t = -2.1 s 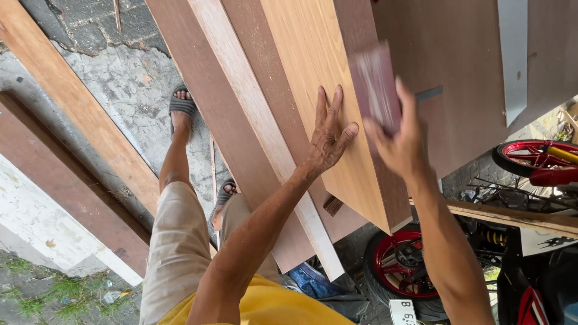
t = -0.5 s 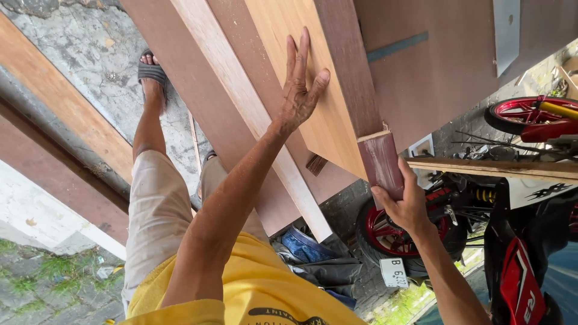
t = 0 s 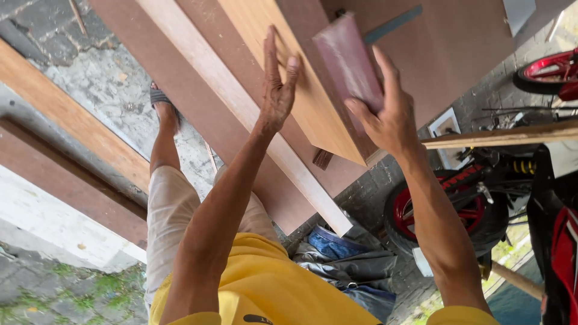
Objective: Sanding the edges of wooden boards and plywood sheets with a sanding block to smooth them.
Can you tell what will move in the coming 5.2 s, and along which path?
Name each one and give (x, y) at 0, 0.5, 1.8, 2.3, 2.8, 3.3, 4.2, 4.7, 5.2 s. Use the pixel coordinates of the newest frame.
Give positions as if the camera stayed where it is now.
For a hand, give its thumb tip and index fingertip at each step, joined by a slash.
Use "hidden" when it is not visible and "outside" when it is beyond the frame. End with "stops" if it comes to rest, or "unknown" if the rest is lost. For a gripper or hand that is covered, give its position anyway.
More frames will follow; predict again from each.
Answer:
maroon sanding block: (350, 68) (378, 161) (395, 181) (382, 170) (379, 176) (365, 165) (371, 141) (343, 100) outside
left hand: (294, 60)/(272, 27) (329, 66)/(285, 22) (379, 92)/(397, 49) (357, 129)/(368, 101) (362, 131)/(370, 103) (357, 131)/(367, 103) (272, 191)/(275, 166) (230, 174)/(224, 157) (154, 118)/(150, 107)
right hand: (351, 102)/(378, 56) (383, 181)/(396, 162) (394, 203)/(409, 183) (374, 168)/(384, 165) (368, 168)/(376, 165) (357, 169)/(368, 167) (380, 162)/(384, 149) (347, 122)/(359, 111) outside

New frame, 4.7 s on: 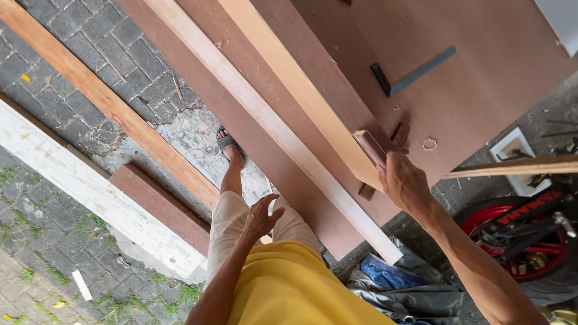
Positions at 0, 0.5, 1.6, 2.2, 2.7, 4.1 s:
maroon sanding block: (372, 151) (283, 24) (303, 36) (352, 115) outside outside
left hand: (284, 210)/(280, 196) (232, 170)/(229, 162) (197, 136)/(197, 129) (235, 128)/(233, 118) outside outside
right hand: (377, 168)/(387, 159) (289, 46)/(299, 35) (307, 59)/(306, 33) (353, 136)/(352, 112) outside outside

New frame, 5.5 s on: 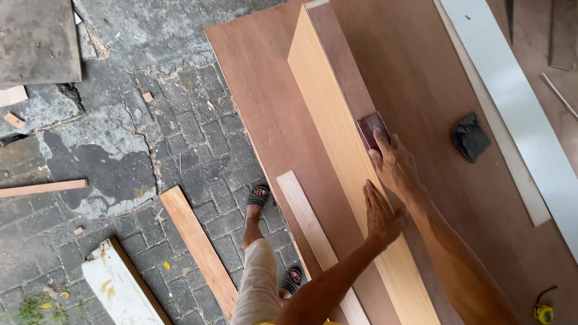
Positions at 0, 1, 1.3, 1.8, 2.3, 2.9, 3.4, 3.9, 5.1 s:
maroon sanding block: (374, 134) (319, 13) (319, 11) (326, 31) (324, 24) (448, 161) outside outside outside
left hand: (405, 212)/(366, 182) (393, 170)/(350, 154) (392, 170)/(349, 153) (392, 172)/(348, 152) (391, 184)/(349, 161) (381, 188)/(348, 161) (379, 159)/(365, 138) (419, 260)/(445, 276) (458, 314)/(465, 285)
right hand: (372, 153)/(374, 131) (315, 26)/outside (314, 27)/outside (319, 42)/(320, 10) (316, 33)/(321, 11) (443, 171)/(466, 156) outside outside outside

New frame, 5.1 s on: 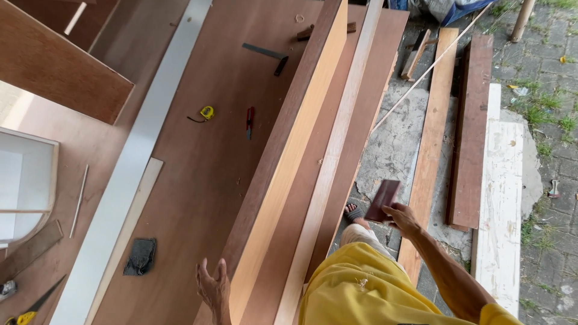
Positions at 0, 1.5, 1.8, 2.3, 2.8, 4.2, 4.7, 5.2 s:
maroon sanding block: (383, 200) (351, 170) (339, 173) stops
long thin wood veneer strip: (329, 167) (338, 164) (344, 140) (343, 145) (271, 150) (285, 165) (283, 195) (290, 207)
left hand: (221, 260)/(205, 260) (314, 226)/(309, 228) (315, 234)/(315, 229) (293, 299)/(300, 276) (210, 319)/(205, 296) unknown
right hand: (384, 207)/(382, 209) (346, 176)/(352, 174) (368, 128)/(352, 143) (346, 118)/(347, 121) (279, 135)/(275, 114) (265, 193)/(271, 174) (266, 198)/(283, 185) (277, 210)/(294, 193)

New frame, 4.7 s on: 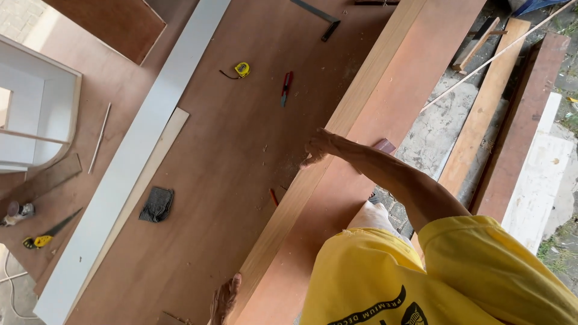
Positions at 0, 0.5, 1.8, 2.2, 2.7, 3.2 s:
long thin wood veneer strip: (314, 170) (319, 183) (274, 250) (302, 203) (295, 211) (263, 265)
right hand: (299, 170)/(318, 159) (307, 183)/(327, 169) (347, 155)/(325, 138) (371, 160)/(365, 145) (351, 124)/(357, 123) (271, 203)/(266, 215)

